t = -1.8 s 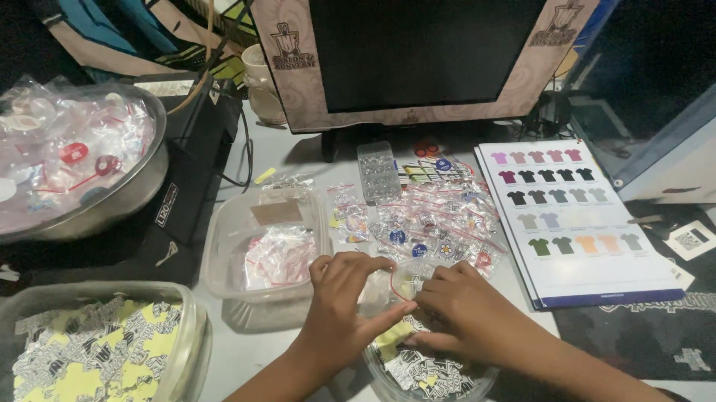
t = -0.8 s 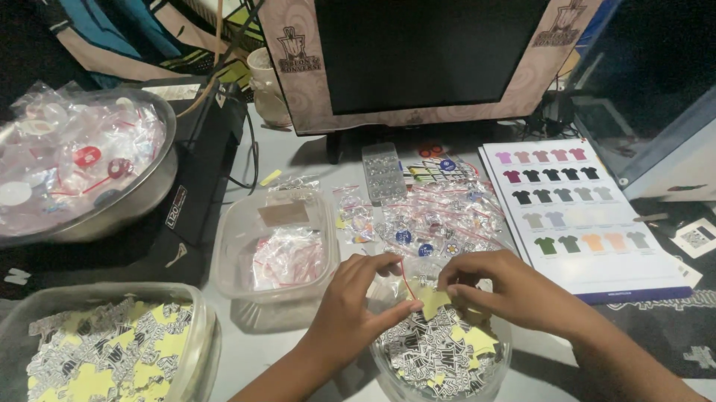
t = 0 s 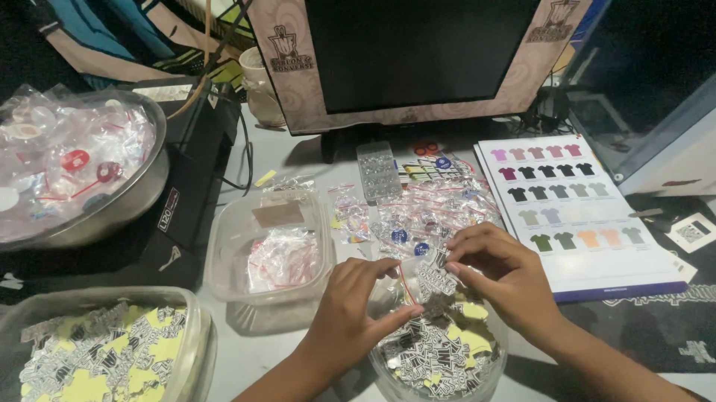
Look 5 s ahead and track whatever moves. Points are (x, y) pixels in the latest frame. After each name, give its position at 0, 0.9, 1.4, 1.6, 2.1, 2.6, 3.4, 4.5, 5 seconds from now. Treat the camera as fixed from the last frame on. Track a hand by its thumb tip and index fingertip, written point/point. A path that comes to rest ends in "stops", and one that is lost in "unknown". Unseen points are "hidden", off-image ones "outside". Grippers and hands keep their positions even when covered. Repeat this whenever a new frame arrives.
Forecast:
small clear zip bag with red seal: (390, 290) (394, 296) (393, 296) (393, 296) (392, 296) (393, 297) (393, 303) (388, 293) (410, 301)
black-and-white logo sticker with yellow backing: (435, 279) (421, 286) (416, 286) (413, 286) (406, 293) (426, 293) (413, 304) (432, 284) (435, 289)
left hand: (421, 314)/(399, 269) (424, 320)/(403, 274) (427, 322)/(403, 274) (424, 319)/(402, 273) (424, 319)/(402, 273) (420, 315)/(404, 277) (425, 322)/(409, 275) (412, 309)/(399, 270) (426, 314)/(413, 282)
right hand: (450, 268)/(448, 261) (428, 307)/(422, 274) (435, 289)/(423, 274) (420, 309)/(424, 284) (440, 310)/(421, 268) (453, 294)/(449, 252) (449, 325)/(431, 279) (442, 277)/(447, 277) (431, 298)/(436, 276)

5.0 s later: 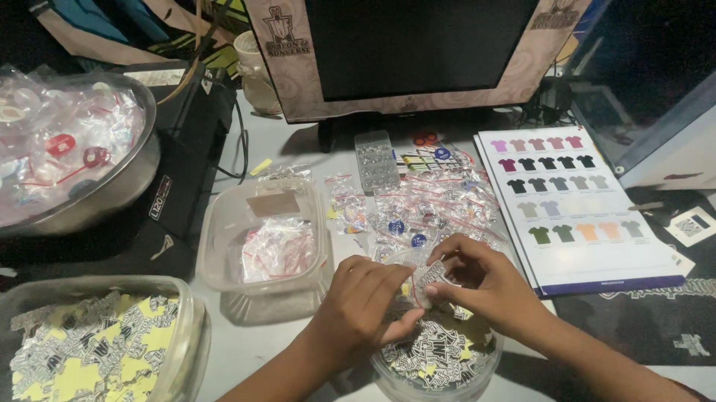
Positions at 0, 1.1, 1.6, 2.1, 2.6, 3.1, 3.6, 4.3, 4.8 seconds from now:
black-and-white logo sticker with yellow backing: (432, 280) (429, 290) (433, 288) (443, 284) (434, 289) (420, 287) (411, 291) (411, 297) (408, 299)
right hand: (428, 290)/(433, 268) (430, 287)/(437, 292) (428, 280)/(433, 281) (420, 280)/(426, 274) (423, 292)/(429, 290) (420, 284)/(428, 295) (422, 283)/(420, 291) (419, 294)/(416, 295) (417, 292)/(427, 298)

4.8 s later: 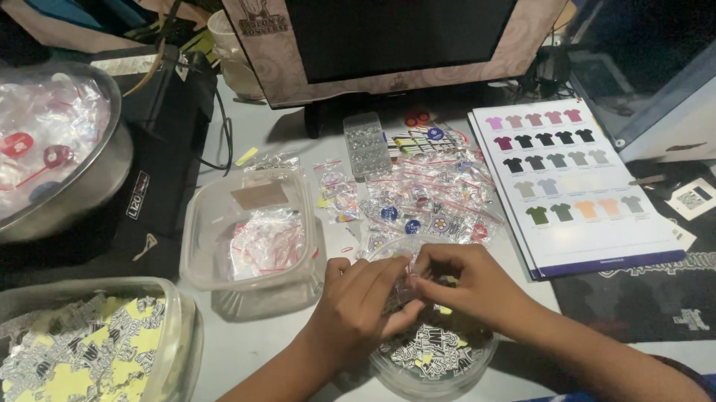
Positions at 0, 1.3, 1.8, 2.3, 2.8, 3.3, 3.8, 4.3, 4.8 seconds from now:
small clear zip bag with red seal: (401, 290) (382, 276) (381, 280) (381, 275) (379, 270) (383, 274) (391, 280) (397, 284) (399, 281)
black-and-white logo sticker with yellow backing: (401, 291) (378, 282) hidden hidden hidden hidden hidden hidden hidden
black-and-white logo sticker with yellow backing: hidden hidden (415, 260) (401, 270) (411, 257) (406, 264) (406, 279) (402, 282) (400, 281)
left hand: (420, 297)/(405, 262) (403, 289)/(387, 248) (408, 299)/(396, 254) (406, 292)/(395, 246) (401, 287)/(392, 246) (403, 289)/(392, 246) (406, 289)/(396, 256) (411, 296)/(402, 264) (410, 292)/(405, 255)
right hand: (410, 283)/(420, 288) (410, 320)/(410, 285) (424, 269)/(426, 278) (416, 278)/(402, 256) (426, 241)/(422, 246) (413, 256)/(419, 256) (405, 271)/(410, 275) (410, 275)/(419, 278) (410, 265)/(396, 263)

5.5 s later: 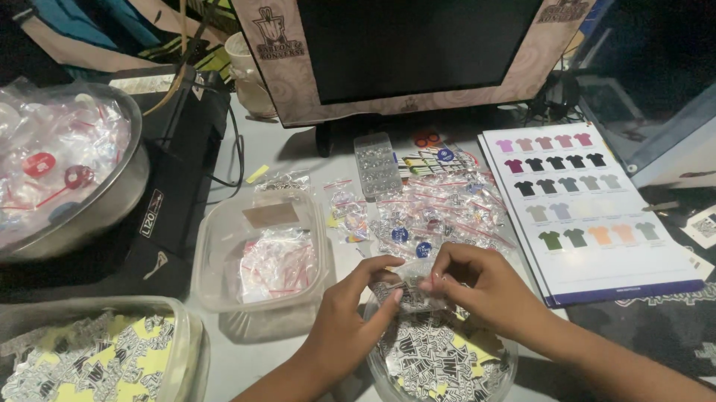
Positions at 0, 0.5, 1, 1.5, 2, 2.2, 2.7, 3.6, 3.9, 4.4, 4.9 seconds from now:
small clear zip bag with red seal: (407, 293) (412, 296) (412, 304) (412, 301) (414, 298) (415, 301) (419, 296) (446, 224) (440, 228) stops
left hand: (399, 295)/(399, 265) (403, 301)/(403, 267) (403, 303)/(403, 278) (405, 302)/(399, 259) (407, 302)/(398, 255) (412, 305)/(400, 255) (391, 289)/(395, 255) (375, 304)/(367, 277) (317, 275)/(309, 254) (304, 262)/(277, 246) (307, 267)/(307, 285)
right hand: (419, 284)/(437, 291) (417, 290)/(442, 297) (413, 295)/(428, 303) (424, 293)/(438, 298) (422, 295)/(435, 295) (425, 295)/(437, 295) (432, 283)/(436, 299) (456, 221)/(456, 200) (478, 202)/(489, 178) (478, 218)/(485, 198) (476, 222)/(481, 205)

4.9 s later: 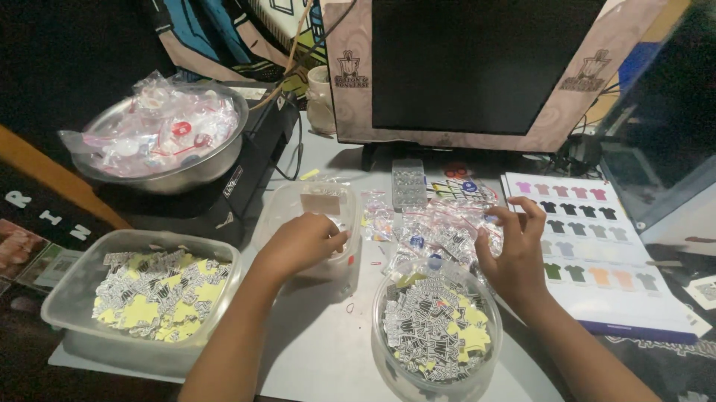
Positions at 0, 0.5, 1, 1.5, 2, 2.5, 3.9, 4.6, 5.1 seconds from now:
small clear zip bag with red seal: (337, 236) (379, 222) (439, 267) (444, 252) (437, 271) (440, 270) (439, 247) (425, 252) (406, 270)
left hand: (343, 237)/(338, 255) (382, 216)/(376, 234) (446, 249)/(435, 256) (431, 247)/(432, 247) (440, 264)/(430, 262) (439, 268)/(439, 259) (429, 253)/(430, 223) (436, 267)/(431, 236) (419, 290)/(417, 252)
right hand: (483, 231)/(489, 216) (477, 233)/(481, 222) (438, 286)/(441, 281) (459, 245)/(460, 249) (431, 285)/(440, 268) (442, 271)/(439, 260) (459, 250)/(457, 243) (453, 256)/(452, 248) (424, 313)/(432, 296)

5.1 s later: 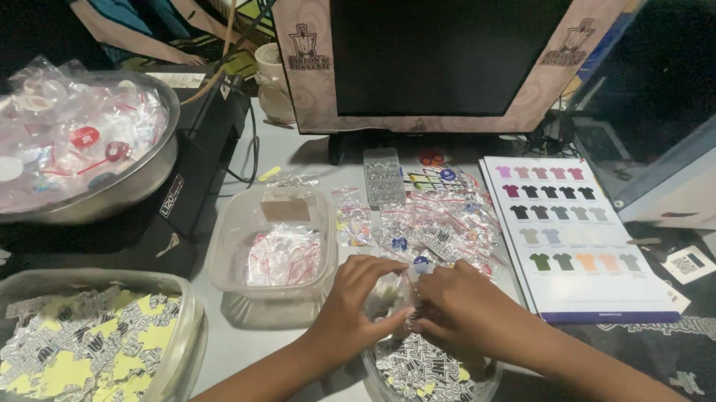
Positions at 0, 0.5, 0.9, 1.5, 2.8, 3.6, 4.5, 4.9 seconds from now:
small clear zip bag with red seal: (394, 291) (393, 290) (398, 296) (402, 302) (405, 300) (405, 301) (400, 303) (395, 313)
black-and-white logo sticker with yellow backing: hidden (437, 285) (442, 298) (440, 302) (433, 297) (431, 299) (446, 285) (423, 305)
left hand: (411, 313)/(406, 270) (407, 310)/(402, 269) (410, 316)/(408, 272) (415, 323)/(412, 280) (417, 321)/(410, 278) (418, 325)/(413, 279) (402, 312)/(416, 290) (402, 314)/(415, 303)
right hand: (416, 330)/(423, 309) (436, 290)/(429, 276) (438, 301)/(431, 294) (423, 304)/(426, 294) (430, 299)/(433, 290) (431, 299)/(430, 294) (468, 296)/(468, 278) (444, 309)/(432, 301)

